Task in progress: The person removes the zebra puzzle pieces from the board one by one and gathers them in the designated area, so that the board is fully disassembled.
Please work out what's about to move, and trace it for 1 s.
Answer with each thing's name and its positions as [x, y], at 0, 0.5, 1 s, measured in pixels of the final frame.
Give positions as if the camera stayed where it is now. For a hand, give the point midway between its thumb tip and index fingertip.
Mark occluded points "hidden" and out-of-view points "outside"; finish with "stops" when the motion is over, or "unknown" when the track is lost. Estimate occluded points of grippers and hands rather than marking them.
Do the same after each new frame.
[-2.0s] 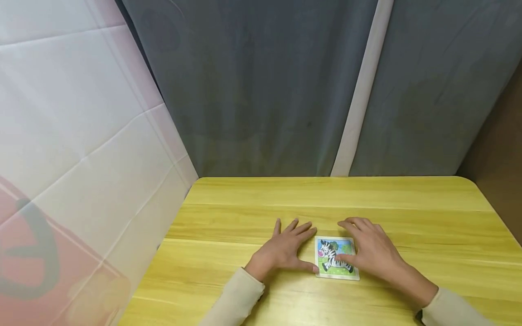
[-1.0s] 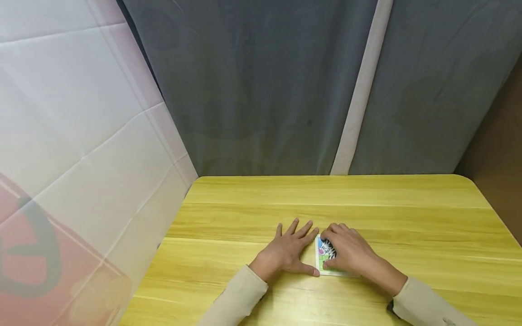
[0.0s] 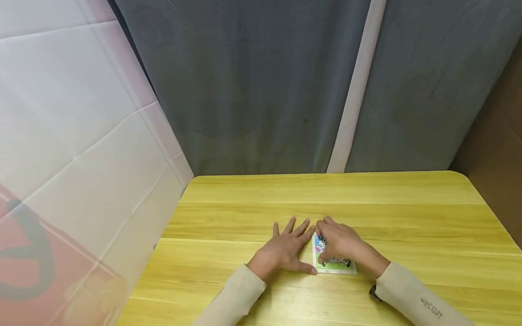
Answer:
right hand: [307, 249] [305, 245] [308, 239]

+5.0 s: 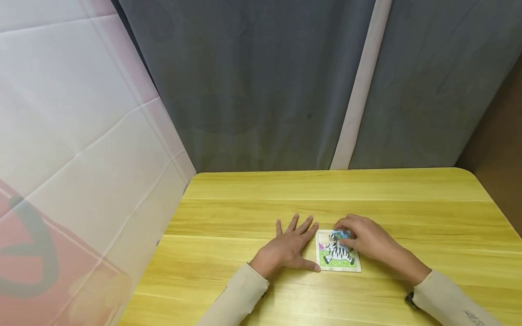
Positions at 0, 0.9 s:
puzzle piece with zebra mane and tree: [339, 235] [382, 231]
right hand: [325, 236] [367, 232]

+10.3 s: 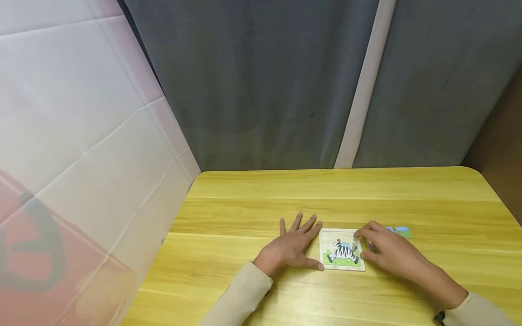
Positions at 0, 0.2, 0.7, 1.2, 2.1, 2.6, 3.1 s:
puzzle piece with striped zebra torso: [341, 249] [341, 249] [341, 249] [340, 248] [341, 246] [356, 243] [385, 244]
right hand: [344, 245] [338, 246] [328, 249] [326, 246] [327, 244] [343, 239] [369, 240]

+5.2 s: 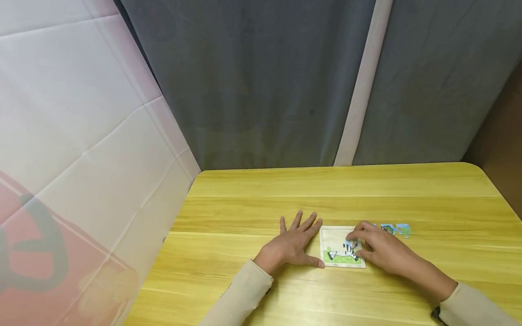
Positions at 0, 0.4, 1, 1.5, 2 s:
puzzle piece with zebra rump and tail: [352, 246] [351, 246] [352, 244] [371, 240] [399, 241]
right hand: [339, 246] [339, 245] [341, 243] [358, 239] [384, 238]

